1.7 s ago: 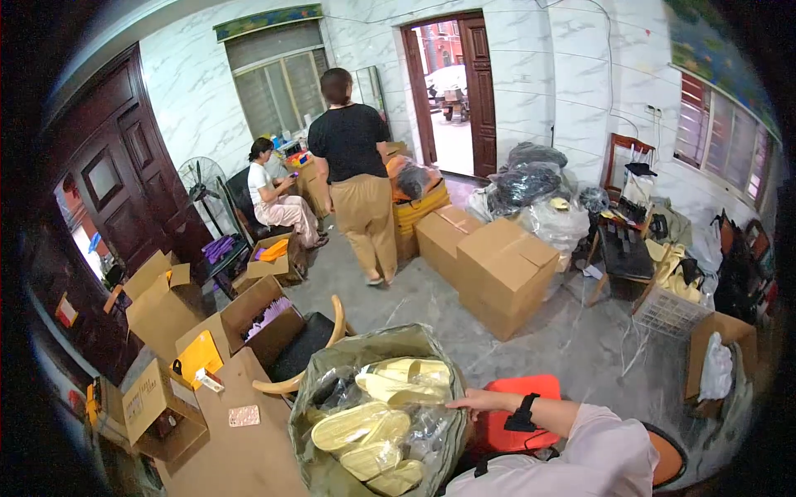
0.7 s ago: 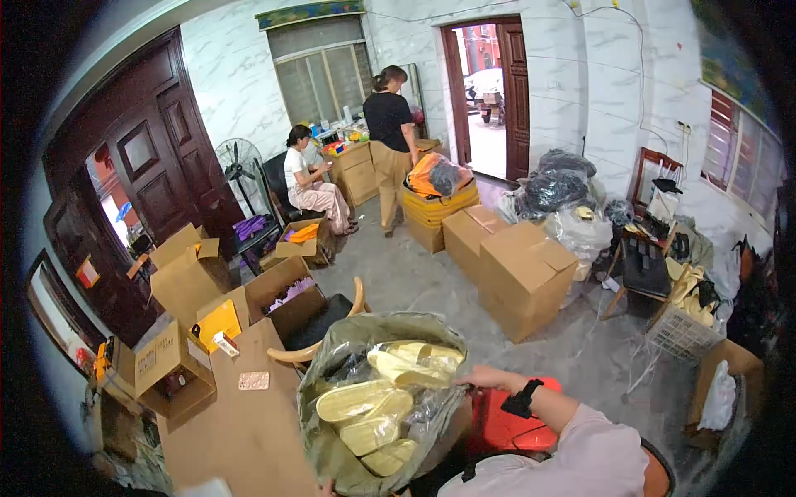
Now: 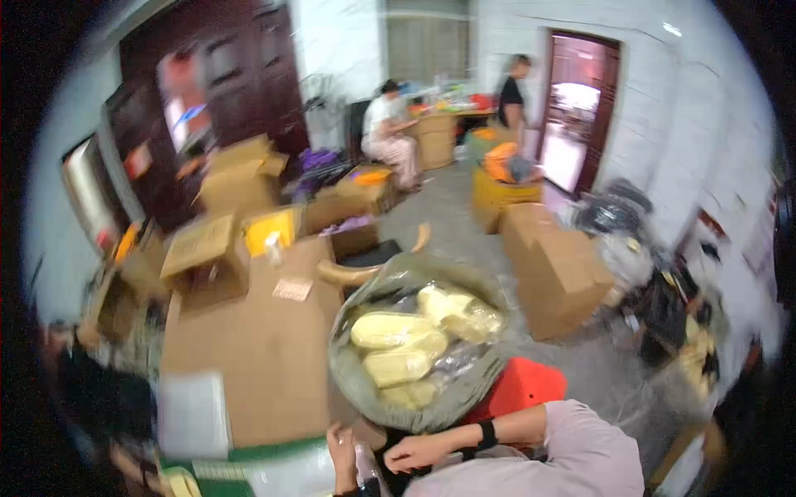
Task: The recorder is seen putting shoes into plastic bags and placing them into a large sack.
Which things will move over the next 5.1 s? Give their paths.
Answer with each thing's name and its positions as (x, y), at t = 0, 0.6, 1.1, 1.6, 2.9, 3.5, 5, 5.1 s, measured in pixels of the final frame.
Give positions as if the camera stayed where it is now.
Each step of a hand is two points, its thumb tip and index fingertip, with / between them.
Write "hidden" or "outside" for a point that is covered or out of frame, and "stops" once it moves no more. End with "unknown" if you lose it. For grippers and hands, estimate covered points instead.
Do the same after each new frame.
pair of yellow slippers: hidden outside outside outside outside (333, 469) (388, 461) (387, 463)
left hand: (351, 429)/(346, 424) outside outside outside outside outside (365, 496)/(355, 495) outside
right hand: (393, 465)/(401, 467) outside (420, 406)/(422, 400) (400, 421)/(398, 416) outside (349, 477)/(341, 470) (388, 456)/(384, 464) (386, 457)/(388, 461)

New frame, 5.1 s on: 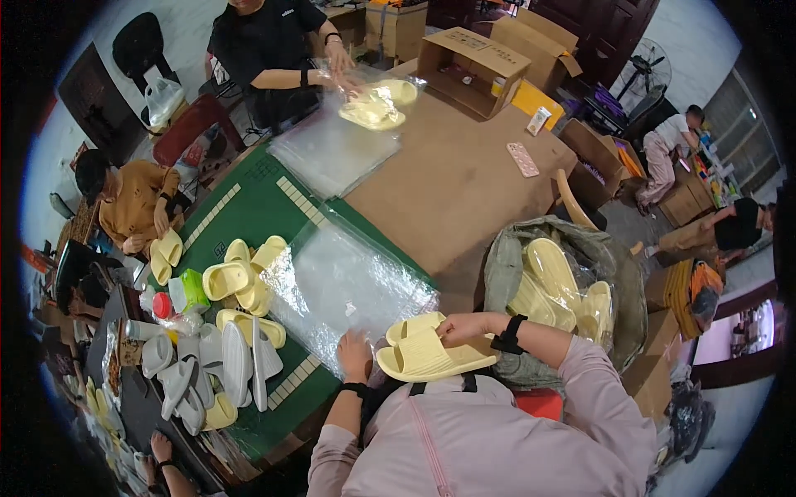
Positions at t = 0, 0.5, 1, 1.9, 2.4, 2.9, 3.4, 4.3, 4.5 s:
pair of yellow slippers: (435, 347) (423, 323) (410, 316) (372, 298) (432, 302) (597, 280) (589, 303) stops
clear plastic bag: (351, 292) (346, 294) (358, 296) (373, 296) (431, 300) (595, 278) (589, 305) stops
left hand: (368, 340)/(364, 332) (369, 334)/(360, 328) (371, 331)/(370, 331) (370, 335)/(367, 336) (320, 289)/(318, 282) (372, 339)/(364, 313) (369, 344)/(362, 317) unknown
right hand: (445, 344)/(440, 348) (422, 333)/(415, 323) (408, 335)/(406, 326) (390, 350)/(387, 316) (427, 303)/(425, 293) (591, 315)/(599, 307) (548, 327)/(575, 320) (499, 311)/(513, 294) (469, 313)/(483, 293)

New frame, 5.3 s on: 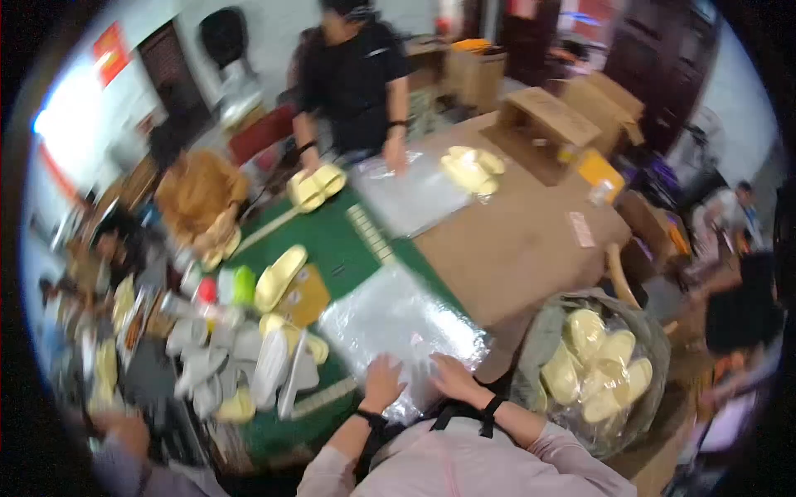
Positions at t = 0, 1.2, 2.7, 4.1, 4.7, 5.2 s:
pair of light grey slippers: (284, 370) (262, 355) (396, 332) (421, 327) (460, 358) (457, 389)
left hand: (406, 383)/(402, 364) (282, 385)/(266, 376) (368, 363)/(381, 361) (409, 403)/(391, 380) (412, 401)/(414, 383) (396, 382)/(392, 369)
right hand: (432, 377)/(433, 356) (391, 422)/(381, 406) (428, 345)/(436, 335) (411, 350)/(409, 333) (481, 365)/(478, 363) (485, 389)/(473, 387)

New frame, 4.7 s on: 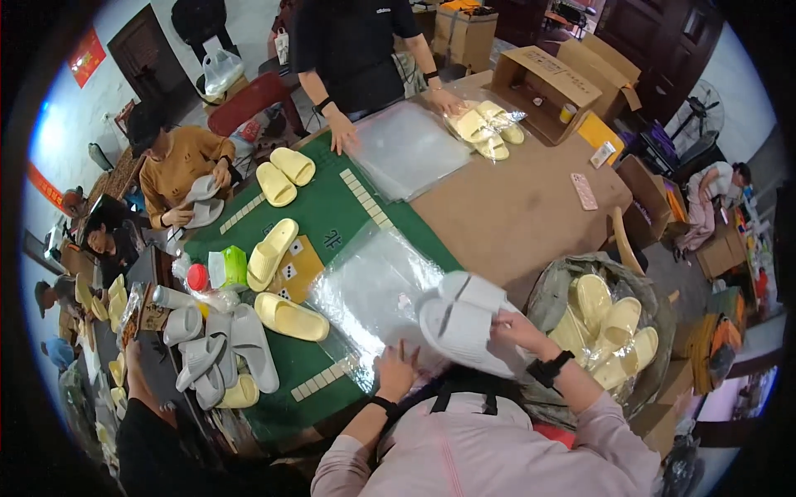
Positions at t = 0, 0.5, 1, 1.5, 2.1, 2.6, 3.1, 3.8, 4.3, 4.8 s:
pair of light grey slippers: (473, 326) (472, 359) (467, 336) (443, 362) (476, 346) (479, 350) (443, 349) (447, 317) (436, 303) (433, 301)
clear plastic bag: (377, 302) (390, 302) (383, 299) (384, 300) (387, 306) (391, 302) (386, 298) (385, 316) (412, 295) (451, 276)
left hand: (420, 371)/(421, 351) (402, 351)/(397, 337) (403, 341)/(397, 321) (405, 345)/(402, 330) (397, 338)/(393, 337) (404, 346)/(393, 328) (380, 334)/(377, 321) (408, 333)/(406, 313) (432, 351)/(445, 335) (407, 325)/(399, 305)
right hand: (493, 332)/(489, 329) (498, 357)/(485, 355) (473, 351)/(476, 344) (463, 354)/(455, 355) (495, 339)/(491, 344) (494, 340)/(490, 346) (453, 345)/(454, 346) (444, 338)/(447, 328) (427, 328)/(434, 313) (422, 305)/(433, 286)

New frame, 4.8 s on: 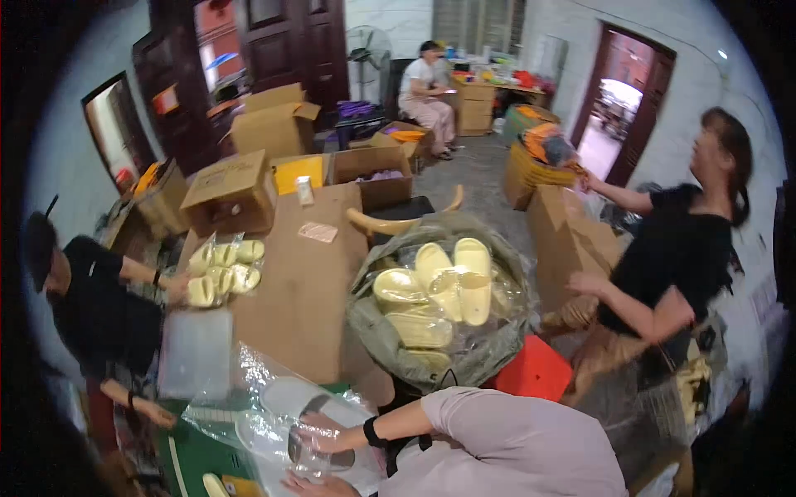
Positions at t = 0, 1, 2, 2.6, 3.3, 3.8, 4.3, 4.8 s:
pair of light grey slippers: (311, 432) (298, 431) (281, 377) (446, 290) (437, 300) (438, 289) (415, 302) (415, 309)
clear plastic bag: (286, 416) (297, 434) (293, 382) (446, 290) (437, 300) (438, 289) (415, 302) (415, 309)
left hand: (317, 463)/(297, 460) (340, 468)/(333, 462) (353, 455)/(339, 447) (360, 459)/(343, 449) (361, 465)/(345, 454) (361, 466)/(343, 452) (361, 463)/(345, 454) (356, 467)/(340, 462)
right hand: (310, 442)/(297, 425) (342, 466)/(318, 456) (320, 388)/(312, 369) (448, 340)/(444, 328) (429, 370)/(420, 340) (432, 336)/(423, 325) (425, 361)/(404, 343) (360, 414)/(352, 406)

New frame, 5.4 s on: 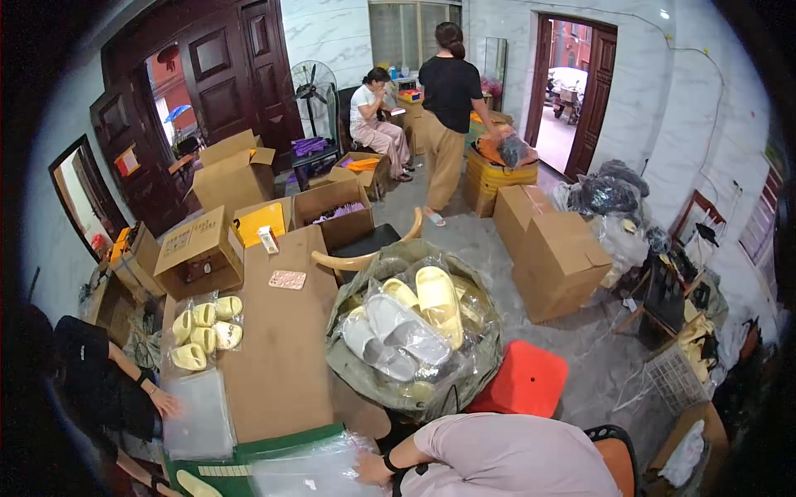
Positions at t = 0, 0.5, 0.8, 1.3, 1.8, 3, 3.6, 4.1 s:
right hand: (383, 483)/(363, 480) (370, 481)/(356, 477) (368, 477)/(352, 470) (372, 477)/(356, 472) (372, 482)/(361, 478) (375, 483)/(357, 479) (370, 480)/(350, 478) outside

